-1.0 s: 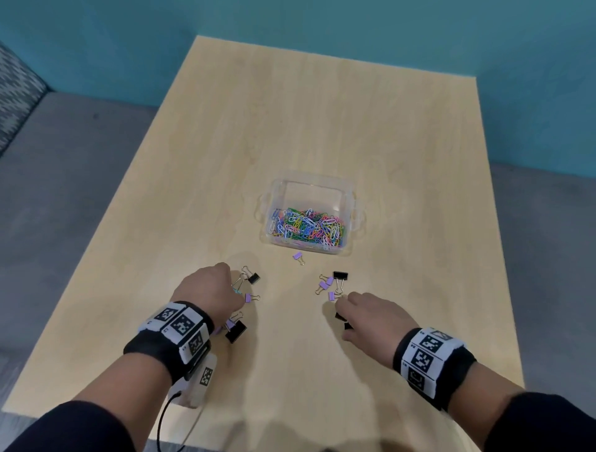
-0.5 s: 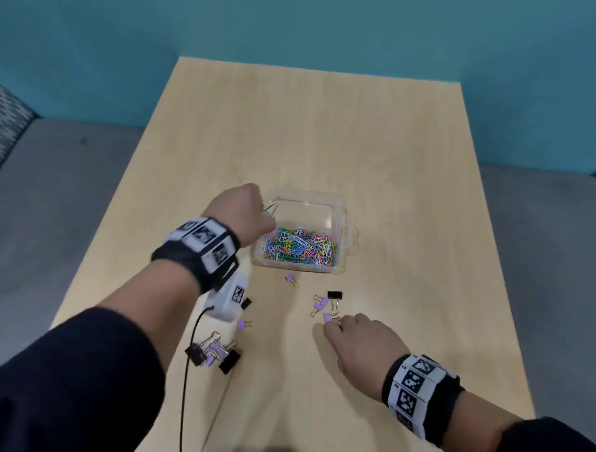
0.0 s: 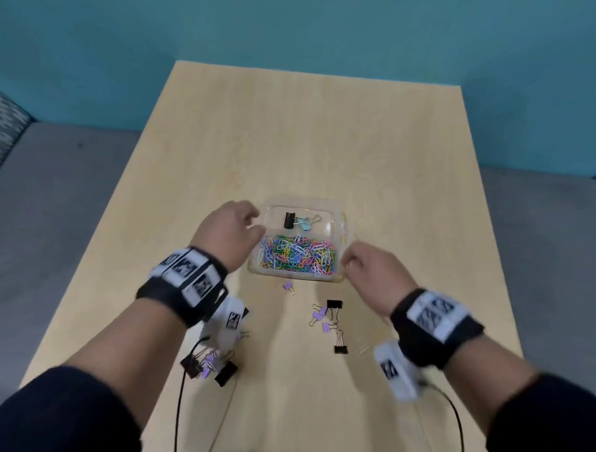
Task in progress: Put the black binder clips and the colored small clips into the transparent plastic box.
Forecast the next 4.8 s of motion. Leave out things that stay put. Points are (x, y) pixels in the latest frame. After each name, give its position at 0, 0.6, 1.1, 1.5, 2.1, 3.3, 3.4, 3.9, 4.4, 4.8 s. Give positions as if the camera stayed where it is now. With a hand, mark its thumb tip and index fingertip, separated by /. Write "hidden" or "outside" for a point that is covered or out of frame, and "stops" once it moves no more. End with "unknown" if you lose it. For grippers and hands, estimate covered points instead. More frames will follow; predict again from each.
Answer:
left hand: (261, 226)/(258, 216) (250, 308)/(238, 297) (238, 308)/(241, 310) (242, 329)/(233, 326) (237, 335)/(240, 332) (195, 292)/(206, 282) (182, 339)/(198, 323) (188, 369)/(197, 360) (209, 363)/(201, 358) (204, 368)/(195, 367)
right hand: (354, 265)/(344, 267) (327, 236)/(328, 243) (329, 297)/(340, 289) (357, 302)/(351, 303) (341, 345)/(332, 328) (318, 214)/(310, 206) (321, 249)/(313, 251) (329, 312)/(326, 308) (333, 314)/(322, 311) (336, 317)/(323, 315)

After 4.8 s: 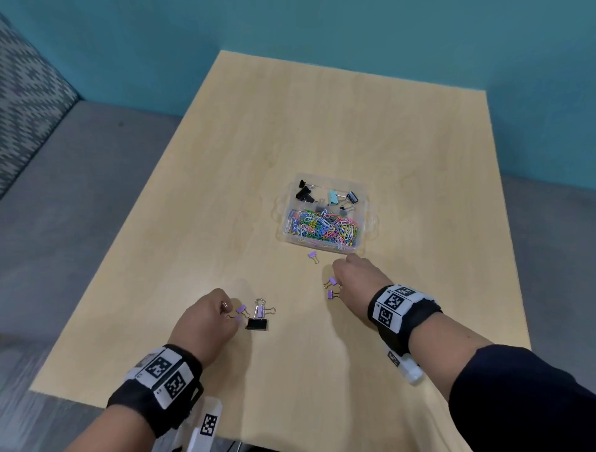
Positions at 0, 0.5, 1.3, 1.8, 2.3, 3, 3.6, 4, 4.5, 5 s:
large black binder clip: (257, 323) (257, 323) (257, 323) (257, 323) (257, 323) (261, 319) (235, 303) (258, 267) (286, 225) (311, 186)
large black binder clip: (225, 306) hidden hidden (244, 236) (274, 216) (309, 191) stops
small purple binder clip: (260, 312) (260, 312) (260, 312) (260, 312) (260, 312) (260, 312) (260, 312) (266, 305) (297, 260) hidden
left hand: (234, 316)/(227, 314) (233, 319)/(233, 317) (232, 313)/(233, 316) (246, 241)/(244, 251) (316, 183)/(320, 177) (272, 322)/(254, 313) (244, 313)/(241, 306) (247, 330)/(244, 312) (243, 314)/(239, 313) (303, 196)/(299, 191)
right hand: (356, 285)/(343, 282) (352, 282)/(349, 279) (348, 286)/(332, 282) (350, 277)/(343, 276) (349, 185)/(349, 184) (345, 310)/(328, 302) (325, 297)/(319, 302) (266, 314)/(270, 300) (297, 268)/(301, 264) (352, 198)/(351, 186)

